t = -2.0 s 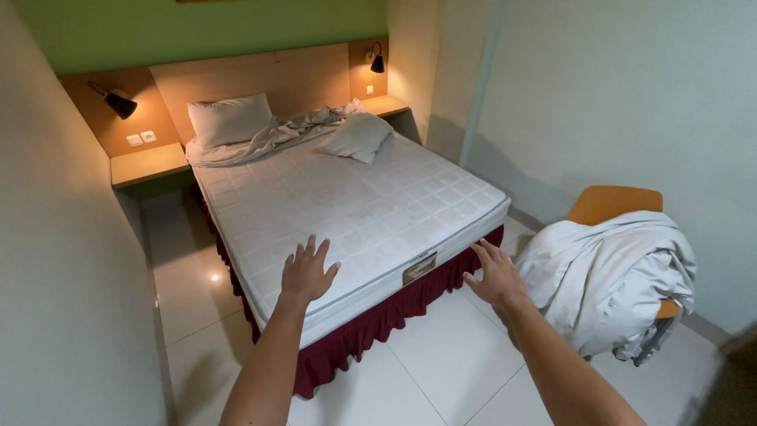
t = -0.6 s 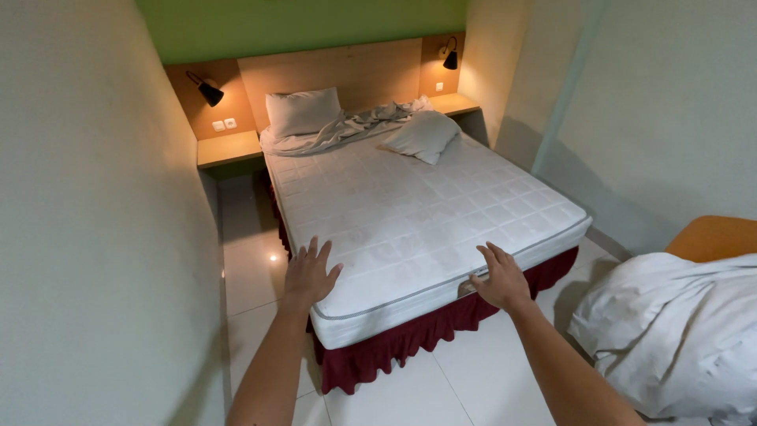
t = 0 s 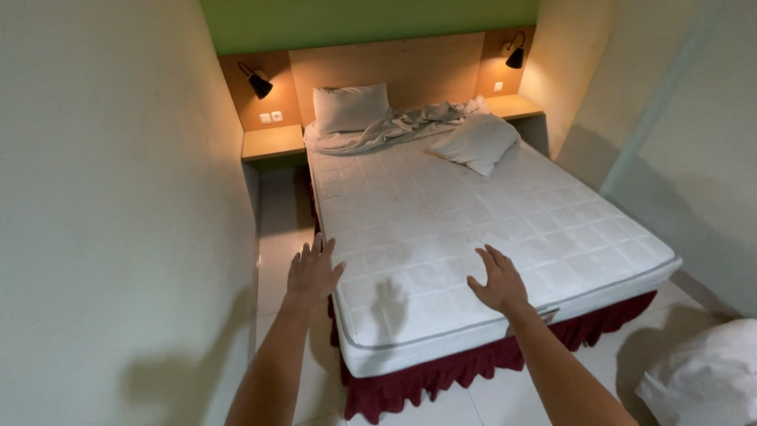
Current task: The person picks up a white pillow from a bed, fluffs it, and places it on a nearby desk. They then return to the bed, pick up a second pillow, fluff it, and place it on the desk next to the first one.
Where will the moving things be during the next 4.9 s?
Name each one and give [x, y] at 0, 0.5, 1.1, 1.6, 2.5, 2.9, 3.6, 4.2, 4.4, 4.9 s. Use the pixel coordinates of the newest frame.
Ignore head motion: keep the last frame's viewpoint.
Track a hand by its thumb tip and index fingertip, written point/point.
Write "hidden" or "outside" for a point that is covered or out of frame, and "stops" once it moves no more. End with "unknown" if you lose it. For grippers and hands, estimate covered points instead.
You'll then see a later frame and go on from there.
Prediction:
left hand: [343, 264]/[330, 238] [319, 201]/[306, 180] [288, 159]/[278, 141] [275, 140]/[267, 125] [284, 97]/[277, 86] [288, 97]/[284, 87] [308, 92]/[305, 83] [320, 92]/[317, 85] [327, 95]/[326, 88] [343, 105]/[343, 97]
right hand: [469, 279]/[479, 249] [432, 216]/[440, 192] [389, 168]/[396, 147] [369, 150]/[378, 132] [361, 104]/[368, 89] [358, 98]/[366, 85] [366, 96]/[375, 84] [370, 98]/[378, 89] stops

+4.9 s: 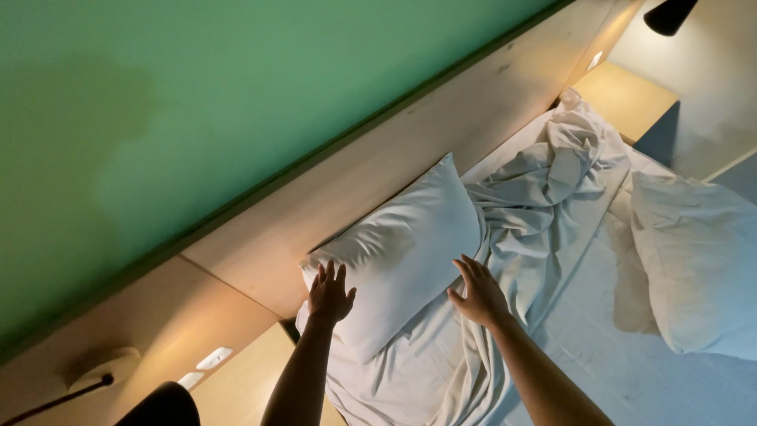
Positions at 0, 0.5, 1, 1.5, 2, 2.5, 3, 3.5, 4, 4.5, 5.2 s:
white pillow: [396, 254] [396, 254] [414, 259] [428, 260] [427, 271] [438, 284] [436, 297] [438, 323] outside outside outside
left hand: [354, 290]/[341, 263] [369, 286]/[356, 255] [365, 281]/[370, 266] [396, 325]/[401, 312] [416, 323]/[403, 287] [420, 355]/[399, 311] [411, 367]/[396, 324] [395, 375]/[402, 340] outside/[454, 413] outside outside
right hand: [450, 291]/[458, 257] [438, 290]/[445, 259] [428, 299]/[433, 268] [423, 299]/[418, 267] [428, 314]/[411, 284] [429, 344]/[412, 310] [447, 338]/[420, 285] [457, 356]/[440, 323] outside outside outside

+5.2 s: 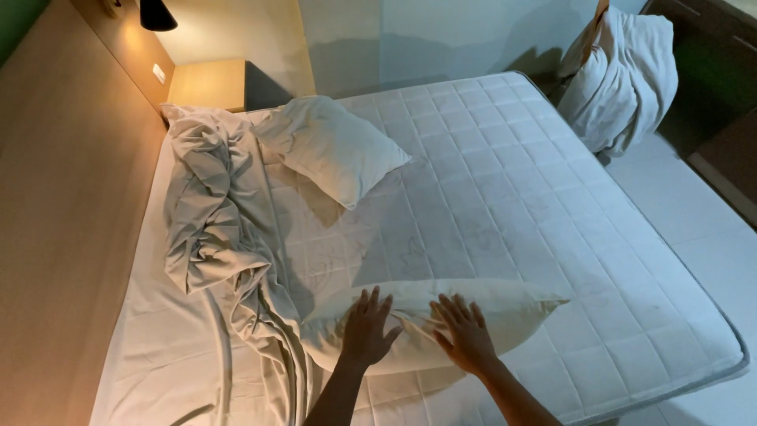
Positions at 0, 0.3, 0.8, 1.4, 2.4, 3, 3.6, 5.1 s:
white pillow: [428, 323] [432, 326] [451, 323] [446, 330] [447, 334] [459, 335] [456, 335] [453, 337]
left hand: [400, 327]/[388, 294] [379, 325]/[370, 299] [390, 349]/[377, 306] [395, 336]/[380, 307] [423, 317]/[406, 299] [436, 332]/[418, 303] [437, 333]/[422, 299] [432, 362]/[429, 311]
right hand: [434, 334]/[433, 301] [433, 330]/[437, 300] [378, 349]/[382, 314] [490, 312]/[503, 289] [499, 317]/[503, 297] [445, 313]/[449, 293] [442, 357]/[433, 308] [446, 360]/[438, 320]

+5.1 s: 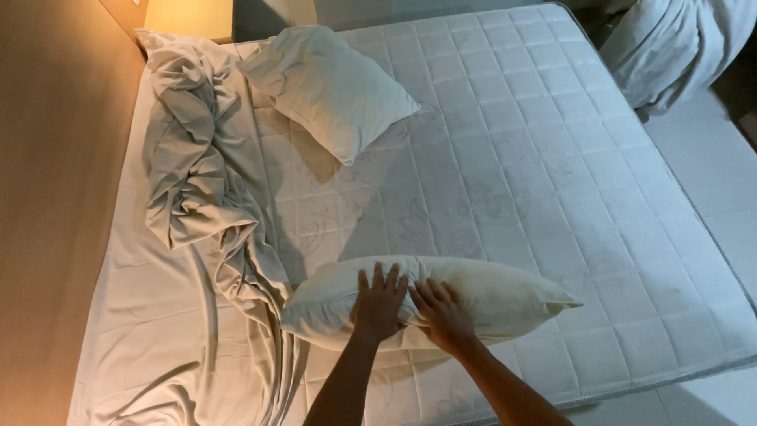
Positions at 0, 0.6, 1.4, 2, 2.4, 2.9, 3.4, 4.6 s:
white pillow: [426, 302] [425, 309] [419, 313] [421, 314] [418, 320] [397, 324] [378, 324] [377, 322]
left hand: [403, 325]/[404, 275] [414, 327]/[402, 281] [404, 335]/[407, 286] [400, 327]/[407, 294] [406, 337]/[403, 294] [383, 337]/[390, 293] [365, 340]/[377, 299] [364, 332]/[373, 301]
right hand: [418, 324]/[412, 284] [412, 320]/[412, 281] [411, 326]/[412, 281] [419, 340]/[405, 274] [419, 338]/[411, 290] [401, 335]/[396, 295] [373, 341]/[379, 296] [378, 333]/[377, 300]

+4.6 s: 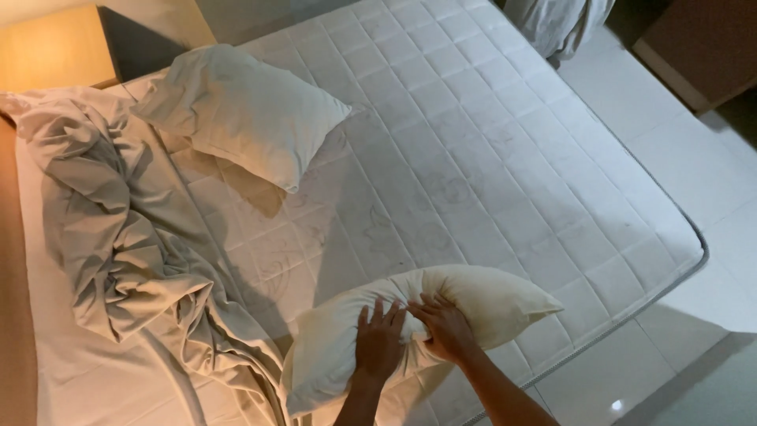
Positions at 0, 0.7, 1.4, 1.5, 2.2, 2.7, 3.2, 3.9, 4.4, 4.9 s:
white pillow: [414, 328] [489, 335] outside outside [741, 369] outside outside outside outside outside
left hand: [404, 341]/[402, 308] [471, 332]/[490, 304] [693, 411]/[744, 402] [702, 416]/[756, 408] [744, 336]/outside outside outside outside outside outside
right hand: [418, 338]/[407, 306] [500, 338]/[504, 305] outside outside outside outside outside outside outside outside

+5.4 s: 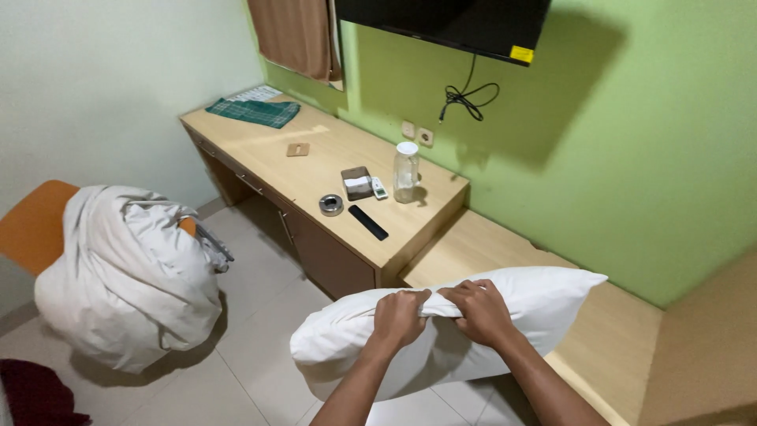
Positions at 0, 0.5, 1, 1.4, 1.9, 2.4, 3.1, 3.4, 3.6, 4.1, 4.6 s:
white pillow: [438, 329] [326, 295] [236, 261] [201, 213] [158, 182] [138, 156] [169, 100] [188, 84] [196, 77] [199, 83] [201, 83]
left hand: [419, 313]/[429, 292] [303, 289]/[307, 266] [210, 257]/[211, 236] [181, 214]/[179, 196] [134, 176]/[133, 162] [120, 152]/[118, 140] [157, 96]/[157, 89] [176, 79]/[176, 73] [185, 72]/[185, 66] [197, 78]/[188, 65] [205, 90]/[198, 78]
right hand: [463, 314]/[440, 291] [342, 276]/[318, 260] [248, 236]/[222, 230] [214, 196]/[186, 188] [168, 170]/[145, 161] [148, 144]/[128, 136] [174, 92]/[164, 88] [193, 78]/[182, 72] [202, 72]/[192, 65] [203, 77]/[198, 62] [216, 97]/[218, 86]

